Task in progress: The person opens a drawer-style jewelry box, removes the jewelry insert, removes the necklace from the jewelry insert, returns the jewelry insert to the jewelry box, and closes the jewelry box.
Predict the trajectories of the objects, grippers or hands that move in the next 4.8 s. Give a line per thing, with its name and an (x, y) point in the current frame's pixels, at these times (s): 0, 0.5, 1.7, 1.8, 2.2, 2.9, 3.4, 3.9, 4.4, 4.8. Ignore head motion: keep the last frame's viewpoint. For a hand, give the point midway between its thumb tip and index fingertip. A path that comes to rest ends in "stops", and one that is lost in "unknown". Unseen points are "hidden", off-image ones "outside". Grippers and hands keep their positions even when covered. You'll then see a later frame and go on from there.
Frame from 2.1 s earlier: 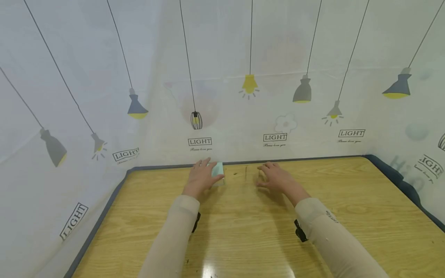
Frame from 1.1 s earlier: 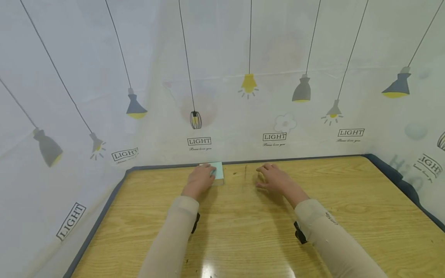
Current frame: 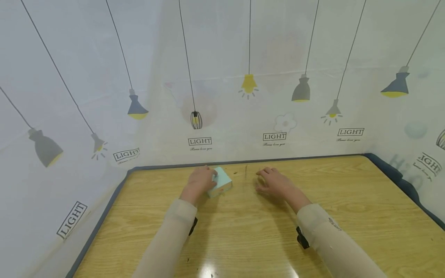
light blue jewelry box sleeve: (220, 181) (222, 187) (225, 191) stops
left hand: (217, 177) (220, 181) (227, 184) (229, 185) (232, 186) stops
right hand: (255, 179) (253, 180) (248, 184) (248, 184) (246, 184) (245, 184) (243, 186) (239, 189) (239, 190) (237, 192)

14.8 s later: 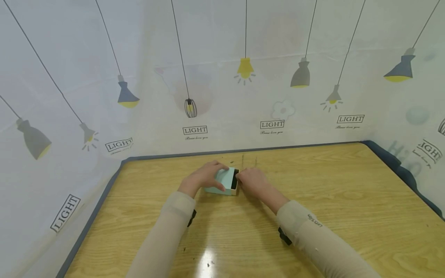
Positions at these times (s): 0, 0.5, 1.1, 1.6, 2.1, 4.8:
right hand: (240, 180) (243, 181) (244, 181) (245, 181) (246, 181) (249, 182)

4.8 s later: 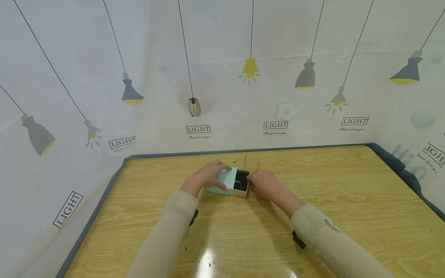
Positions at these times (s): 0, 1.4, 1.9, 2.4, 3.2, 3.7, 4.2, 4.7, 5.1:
right hand: (251, 182) (253, 183) (254, 183) (256, 183) (258, 184) (263, 185) (261, 183) stops

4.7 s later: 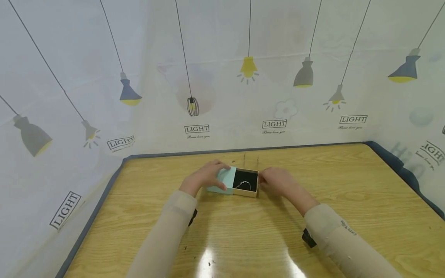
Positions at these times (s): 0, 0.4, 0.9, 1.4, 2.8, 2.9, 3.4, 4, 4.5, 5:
right hand: (260, 182) (261, 180) (259, 177) (254, 177) (243, 177) stops

